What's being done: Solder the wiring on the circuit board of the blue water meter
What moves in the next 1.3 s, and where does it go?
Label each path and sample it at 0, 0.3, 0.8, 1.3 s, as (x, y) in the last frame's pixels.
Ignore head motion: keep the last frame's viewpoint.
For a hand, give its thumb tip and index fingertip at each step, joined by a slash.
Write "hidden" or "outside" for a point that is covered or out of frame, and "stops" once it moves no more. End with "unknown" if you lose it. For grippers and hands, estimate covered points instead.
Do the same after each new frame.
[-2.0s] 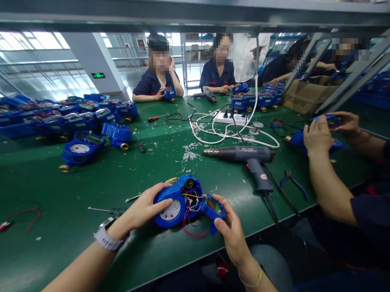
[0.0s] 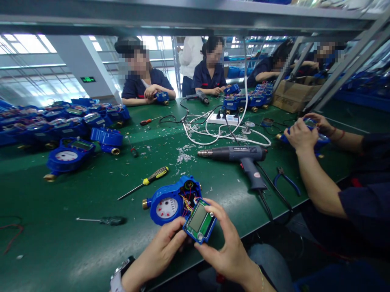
left hand: (189, 229)/(192, 239) (189, 230)/(193, 239) (195, 227)/(188, 245) (200, 227)/(193, 243)

